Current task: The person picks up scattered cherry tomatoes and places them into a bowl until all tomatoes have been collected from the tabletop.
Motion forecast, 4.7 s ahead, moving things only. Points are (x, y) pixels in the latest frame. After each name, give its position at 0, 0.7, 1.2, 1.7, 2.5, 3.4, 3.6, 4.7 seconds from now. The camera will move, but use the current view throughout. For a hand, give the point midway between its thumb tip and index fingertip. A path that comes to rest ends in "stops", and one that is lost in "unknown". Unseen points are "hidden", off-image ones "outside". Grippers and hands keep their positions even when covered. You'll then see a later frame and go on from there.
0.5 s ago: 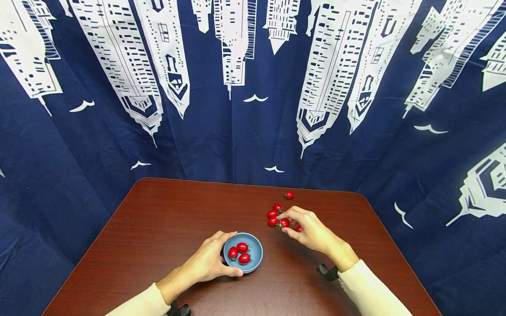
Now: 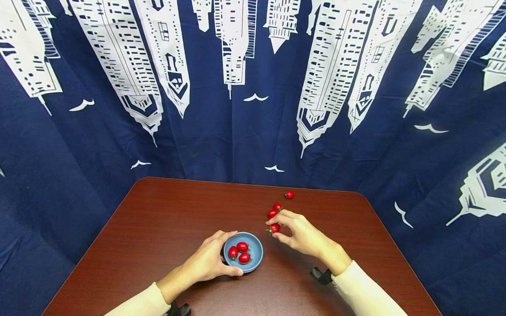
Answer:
red cherry tomato: (274, 227) (263, 236) (257, 241) (256, 244) (252, 253) stops
right hand: (277, 231) (265, 239) (259, 245) (257, 248) (257, 247) (269, 241) (274, 238) (295, 229)

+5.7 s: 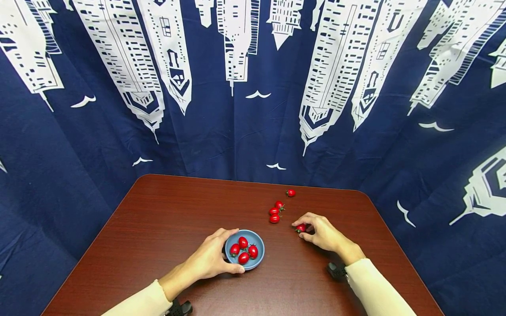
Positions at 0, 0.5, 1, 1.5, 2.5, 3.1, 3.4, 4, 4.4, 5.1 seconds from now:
red cherry tomato: (302, 227) (300, 229) (296, 228) (288, 227) (274, 233) (264, 241) (259, 247) (255, 250) stops
right hand: (302, 230) (301, 231) (296, 230) (288, 230) (274, 236) (264, 246) (259, 251) (256, 255) stops

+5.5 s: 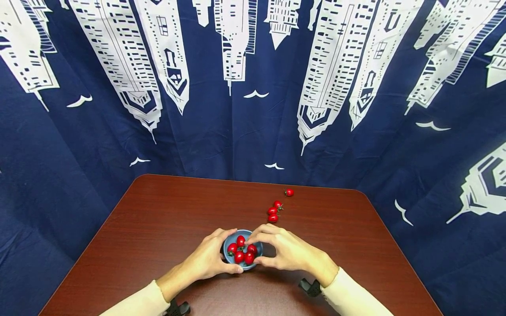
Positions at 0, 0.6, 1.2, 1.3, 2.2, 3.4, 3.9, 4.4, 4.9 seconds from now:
red cherry tomato: (273, 219) (273, 219) (273, 219) (273, 219) (274, 220) (278, 223) (275, 221) (269, 221) (261, 227)
right hand: (257, 253) (263, 240) (275, 223) (276, 221) (276, 224) (281, 224) (278, 223) (271, 223) (263, 228)

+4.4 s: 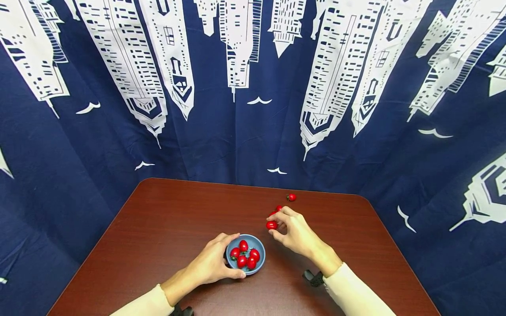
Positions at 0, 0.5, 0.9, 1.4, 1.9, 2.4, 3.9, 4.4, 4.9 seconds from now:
red cherry tomato: (271, 226) (263, 231) (255, 238) (243, 249) (237, 253) (235, 257) stops
right hand: (274, 227) (265, 233) (257, 241) (246, 251) (241, 256) (240, 254) (253, 242) (261, 234) (272, 223)

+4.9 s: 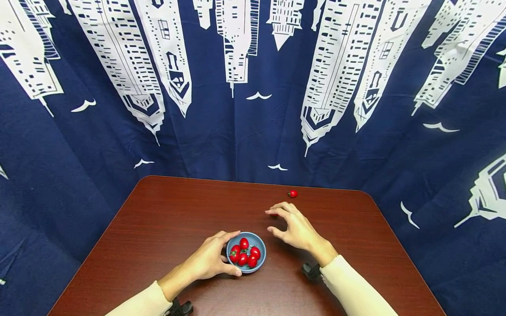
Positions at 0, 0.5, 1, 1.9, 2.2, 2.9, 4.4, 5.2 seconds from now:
red cherry tomato: (293, 194) (293, 194) (293, 194) (294, 199) (295, 200) (299, 203) (282, 213) (267, 226)
right hand: (273, 221) (286, 205) (296, 194) (296, 199) (297, 200) (300, 202) (283, 214) (268, 227)

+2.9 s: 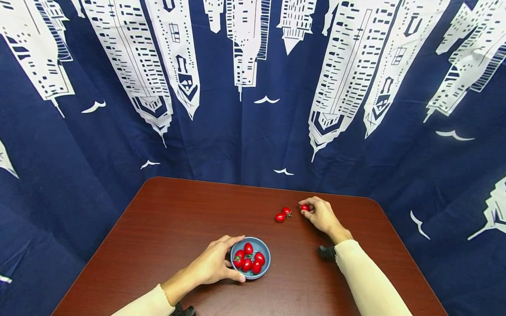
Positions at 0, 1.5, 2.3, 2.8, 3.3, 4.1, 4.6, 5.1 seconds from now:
red cherry tomato: (305, 208) (288, 218) (273, 231) (264, 239) (259, 241) (258, 247) stops
right hand: (306, 207) (289, 219) (274, 233) (265, 241) (261, 243) (259, 243) (264, 237) (274, 228)

